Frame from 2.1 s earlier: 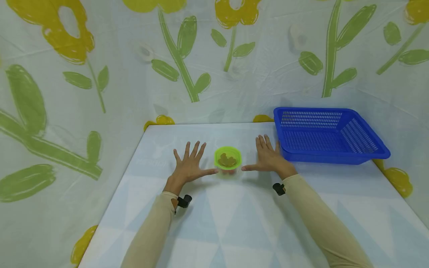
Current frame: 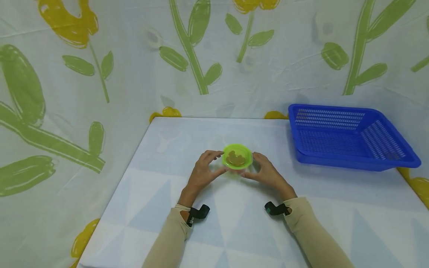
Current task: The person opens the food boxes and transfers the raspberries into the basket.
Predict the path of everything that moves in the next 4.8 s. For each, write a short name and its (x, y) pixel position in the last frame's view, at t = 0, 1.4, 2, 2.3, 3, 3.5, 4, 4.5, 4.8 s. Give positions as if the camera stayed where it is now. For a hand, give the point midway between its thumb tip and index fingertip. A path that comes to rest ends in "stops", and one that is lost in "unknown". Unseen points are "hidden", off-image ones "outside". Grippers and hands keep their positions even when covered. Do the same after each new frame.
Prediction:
round green plastic lid: (237, 157) (237, 157) (237, 156) (236, 153) (232, 146) (220, 140) (213, 143) (211, 147) (210, 149)
left hand: (225, 162) (222, 163) (223, 163) (223, 162) (219, 156) (211, 152) (207, 154) (205, 155) (203, 156)

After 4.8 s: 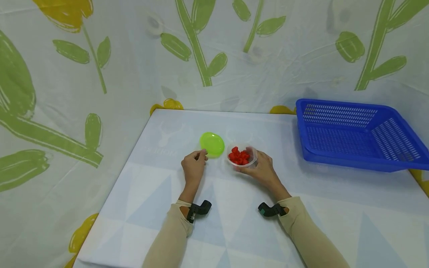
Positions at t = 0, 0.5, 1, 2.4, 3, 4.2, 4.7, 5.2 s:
left hand: (205, 152) (204, 152) (212, 150) (226, 151) (226, 153) stops

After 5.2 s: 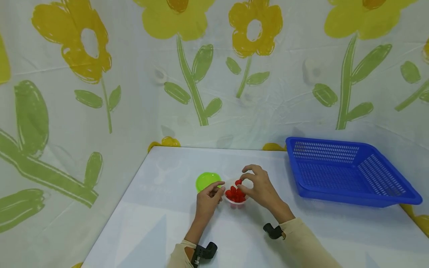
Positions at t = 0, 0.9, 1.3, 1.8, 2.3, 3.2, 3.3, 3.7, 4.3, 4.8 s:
red raspberry: (239, 182) (269, 163) (288, 152) (303, 146) (309, 140) (303, 151) (302, 152) (300, 158) (298, 161) (298, 162)
right hand: (238, 186) (270, 168) (290, 157) (304, 149) (308, 144) (302, 155) (302, 157) (301, 162) stops

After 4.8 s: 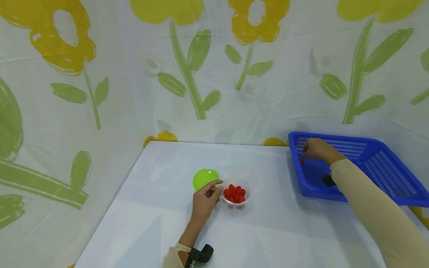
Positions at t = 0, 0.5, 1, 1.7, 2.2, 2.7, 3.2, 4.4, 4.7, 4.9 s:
red raspberry: hidden hidden hidden hidden hidden hidden (232, 190) (274, 158) (288, 149) (295, 142)
right hand: (301, 158) (295, 152) (279, 156) (247, 177) (233, 191) (228, 195) (229, 194) (278, 163) (291, 152) (298, 146)

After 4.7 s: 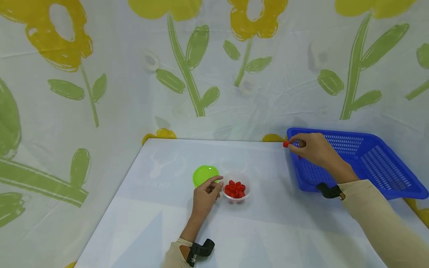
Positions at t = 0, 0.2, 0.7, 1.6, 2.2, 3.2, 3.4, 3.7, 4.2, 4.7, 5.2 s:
red raspberry: (286, 144) (293, 138) (305, 133) (308, 148) (306, 156) stops
right hand: (289, 148) (296, 142) (307, 136) (311, 151) (308, 157) (307, 150) (302, 148) (287, 150) (261, 165) (244, 183) (239, 189)

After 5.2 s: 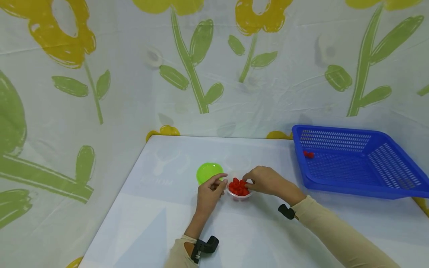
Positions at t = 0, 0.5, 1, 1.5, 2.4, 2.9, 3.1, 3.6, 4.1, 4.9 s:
red raspberry: (243, 182) (243, 182) (251, 173) (276, 151) (311, 133) (317, 139) (318, 143) (317, 151) (317, 156) (317, 159)
right hand: (243, 187) (244, 186) (252, 175) (280, 155) (313, 133) (319, 141) (321, 145) (320, 154) (316, 158) (315, 148)

